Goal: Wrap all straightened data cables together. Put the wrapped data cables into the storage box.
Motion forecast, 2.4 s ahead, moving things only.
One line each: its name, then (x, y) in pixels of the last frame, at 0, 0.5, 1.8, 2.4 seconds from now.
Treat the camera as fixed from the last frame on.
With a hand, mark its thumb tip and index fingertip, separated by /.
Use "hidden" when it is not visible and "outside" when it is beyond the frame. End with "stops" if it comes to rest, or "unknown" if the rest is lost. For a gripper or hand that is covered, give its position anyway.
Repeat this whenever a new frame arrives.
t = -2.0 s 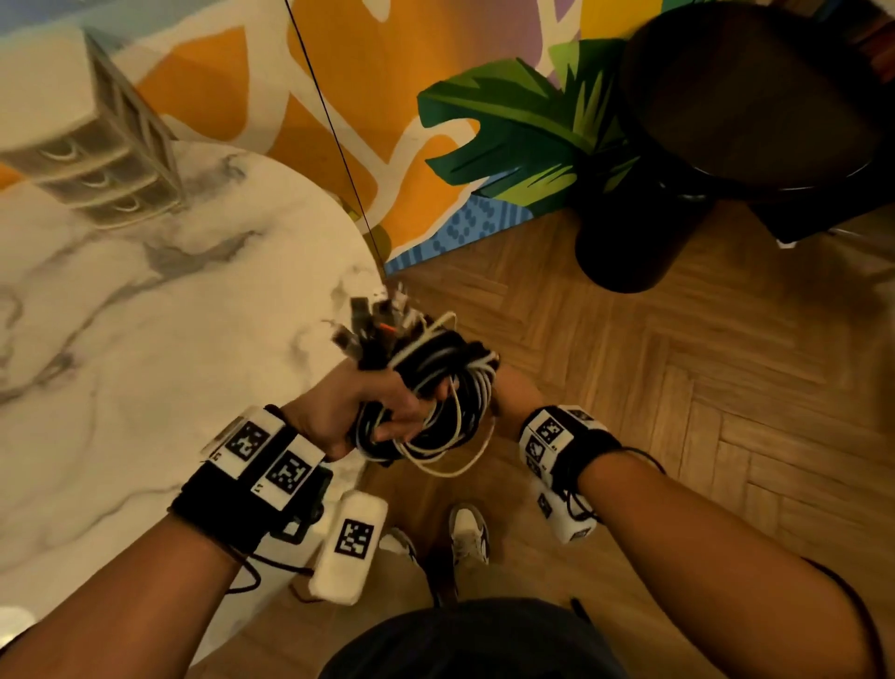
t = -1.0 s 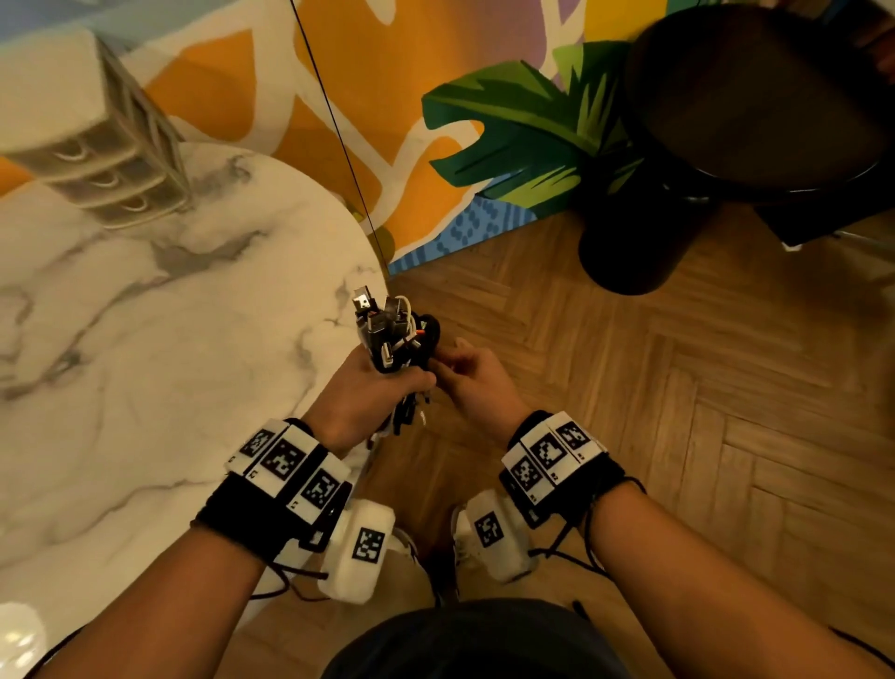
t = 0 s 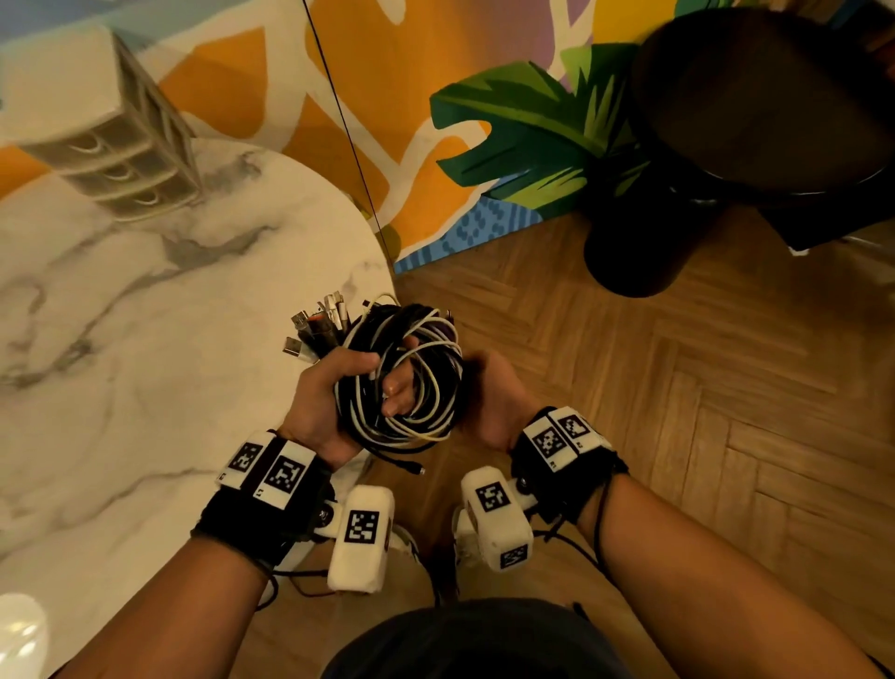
coiled bundle of black and white data cables: (396, 375) (377, 369) outside outside
left hand: (385, 358)/(419, 347) (373, 352)/(385, 350) outside outside
right hand: (449, 352)/(414, 364) (392, 323)/(377, 339) (139, 259)/(143, 227) (144, 248)/(154, 222)

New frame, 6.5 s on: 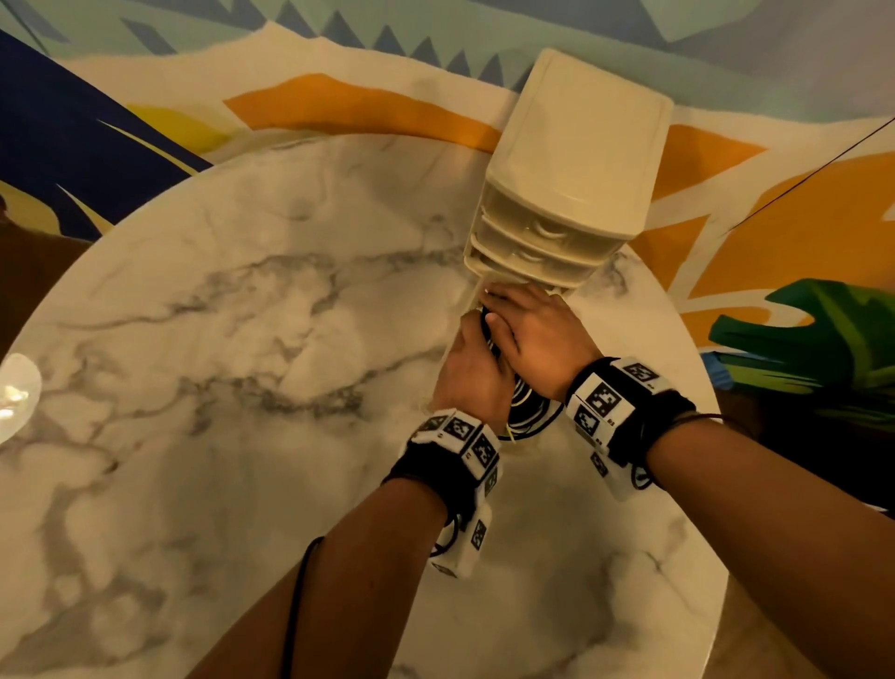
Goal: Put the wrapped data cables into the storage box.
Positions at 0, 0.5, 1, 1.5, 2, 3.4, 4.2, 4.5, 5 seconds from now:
coiled bundle of black and white data cables: (520, 389) (525, 393) (515, 344) (520, 324) (519, 316) (533, 298) (542, 299) (547, 294) (547, 288)
translucent bottom drawer of the white storage box: (506, 361) (506, 361) (506, 361) (519, 338) (517, 330) (527, 319) (539, 315) (544, 309) (548, 302)
right hand: (487, 315)/(479, 300) (508, 289)/(491, 281) (554, 355)/(577, 331) (522, 352)/(536, 315) (498, 355)/(532, 273) (502, 353)/(540, 290) (528, 355)/(573, 292) (542, 346)/(570, 292) (549, 332)/(576, 279)

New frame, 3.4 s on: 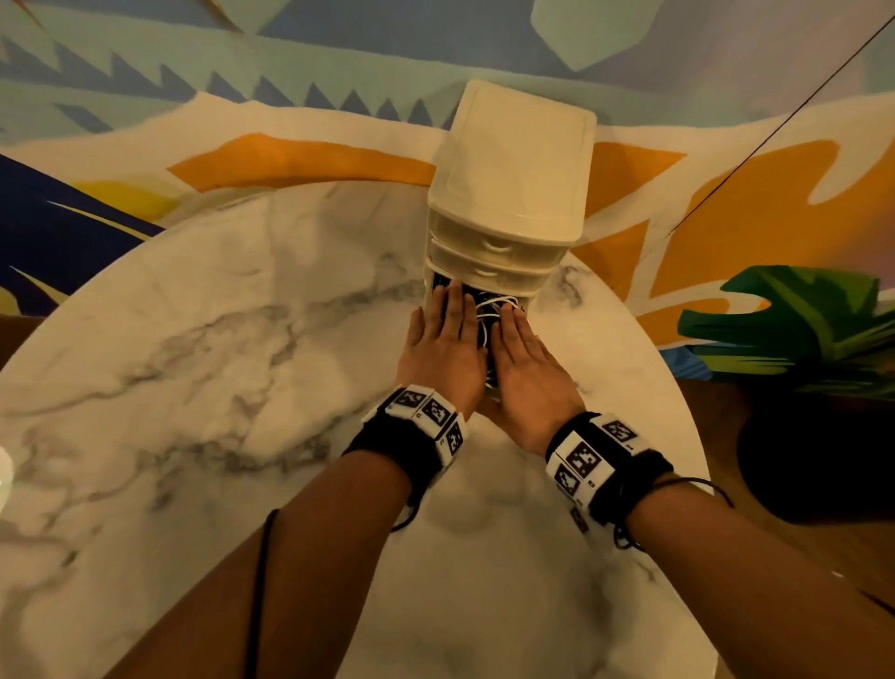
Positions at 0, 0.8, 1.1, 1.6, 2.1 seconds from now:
coiled bundle of black and white data cables: (488, 322) (496, 322) (501, 315) (501, 310) (499, 306)
translucent bottom drawer of the white storage box: (484, 343) (495, 338) (500, 332) (502, 323) (498, 321)
left hand: (485, 338)/(467, 290) (495, 356)/(477, 297) (505, 347)/(484, 290) (499, 345)/(496, 295) (468, 347)/(474, 316)
right hand: (465, 380)/(494, 313) (490, 379)/(526, 311) (503, 368)/(524, 311) (508, 353)/(527, 297) (531, 350)/(535, 330)

